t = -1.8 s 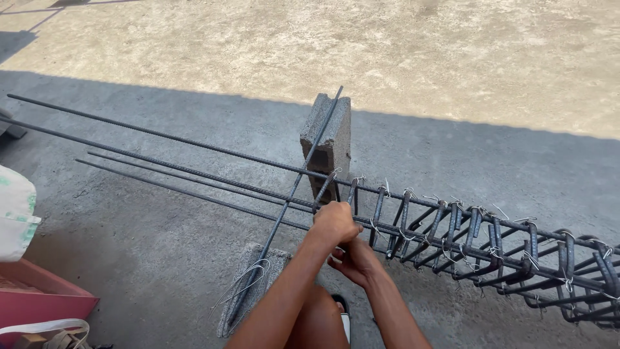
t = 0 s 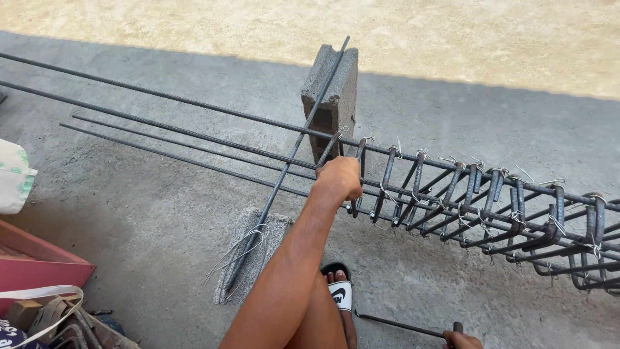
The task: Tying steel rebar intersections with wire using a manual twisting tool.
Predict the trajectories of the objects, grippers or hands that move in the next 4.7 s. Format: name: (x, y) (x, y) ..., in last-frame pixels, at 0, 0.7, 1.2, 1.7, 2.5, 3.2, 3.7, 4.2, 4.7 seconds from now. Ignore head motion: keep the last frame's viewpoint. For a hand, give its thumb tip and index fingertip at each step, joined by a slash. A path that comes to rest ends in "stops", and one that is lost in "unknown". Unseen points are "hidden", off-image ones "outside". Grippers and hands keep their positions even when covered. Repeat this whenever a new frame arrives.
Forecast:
T-handled metal wire twisting tool: hidden (407, 337) (396, 266) (386, 263) (378, 264) (379, 264) (389, 263) (387, 258) (386, 257)
left hand: (348, 189)/(348, 187) (344, 188)/(348, 191) (342, 185)/(344, 185) (343, 182)/(344, 182) (343, 181)/(342, 181) (341, 182)/(342, 183) (349, 187)/(344, 187) (337, 199)/(337, 191) (357, 190)/(353, 200)

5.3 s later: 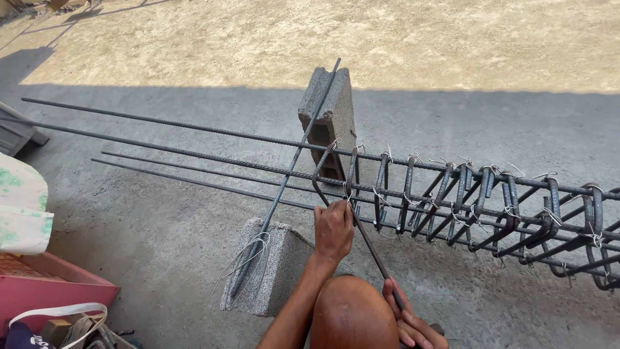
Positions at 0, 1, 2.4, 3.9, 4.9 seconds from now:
T-handled metal wire twisting tool: (382, 269) (392, 274) (388, 265) (377, 272) (387, 246)
left hand: (350, 207)/(351, 208) (355, 210)/(356, 210) (369, 217)/(361, 224) (253, 245)/(250, 233) (259, 251)/(258, 246)
right hand: (407, 317)/(390, 286) (400, 317)/(399, 275) (408, 328)/(406, 275) (403, 330)/(405, 298) (430, 286)/(403, 249)

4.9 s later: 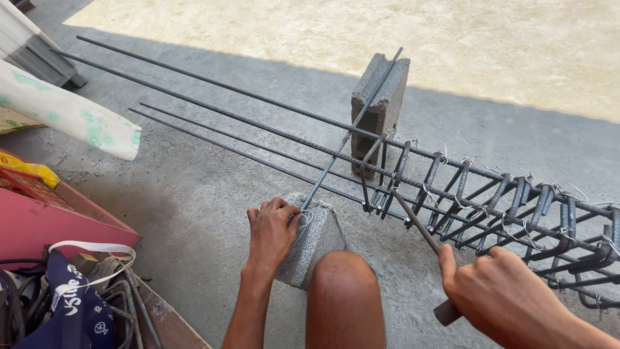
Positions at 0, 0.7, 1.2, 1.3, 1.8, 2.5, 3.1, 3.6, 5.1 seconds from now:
T-handled metal wire twisting tool: (428, 238) (425, 297) (455, 340) stops
bent piece of silver tie wire: (302, 217) (364, 147) (547, 243) (550, 252) (554, 239) (520, 218) (524, 234) (528, 247) (519, 258)
left hand: (300, 217)/(298, 213) (331, 123)/(332, 148) (546, 226)/(507, 234) (556, 240)/(528, 232) (595, 262)/(543, 228) (530, 218)/(516, 214) (522, 194)/(523, 223) (541, 207)/(569, 221) (524, 205)/(539, 223)
right hand: (468, 285)/(447, 244) (434, 335)/(435, 314) (503, 276)/(462, 277) (576, 275)/(484, 268) (548, 280)/(529, 276) (520, 267)/(514, 254) (505, 270)/(490, 272) (524, 283)/(505, 290) (519, 289)/(500, 280)

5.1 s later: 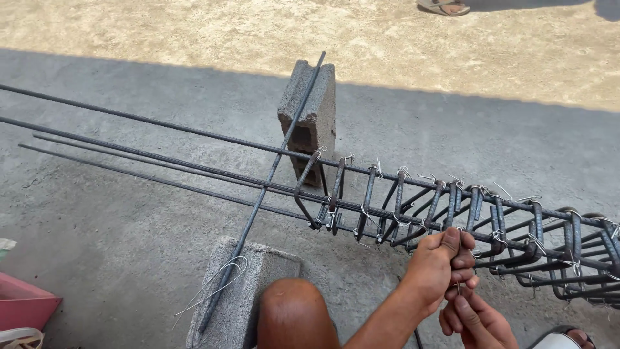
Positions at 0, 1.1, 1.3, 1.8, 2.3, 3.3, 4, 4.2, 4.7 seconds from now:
bent piece of silver tie wire: (459, 276) (335, 243) (306, 224) (300, 205) (295, 195) hidden hidden (301, 196) (302, 205)
left hand: (455, 225)/(471, 245) (289, 173)/(297, 174) (280, 168)/(285, 173) (292, 181)/(296, 185) (294, 174)/(292, 183) (297, 173)/(286, 193) (295, 208)/(290, 205) (297, 212)/(289, 200) (297, 206)/(285, 202)
right hand: (463, 303)/(446, 294) (349, 272)/(342, 278) (314, 249)/(307, 256) (297, 219)/(293, 222) (302, 212)/(294, 216) (308, 212)/(295, 212) (309, 199)/(303, 208) (313, 196)/(308, 203) (315, 215)/(298, 212)

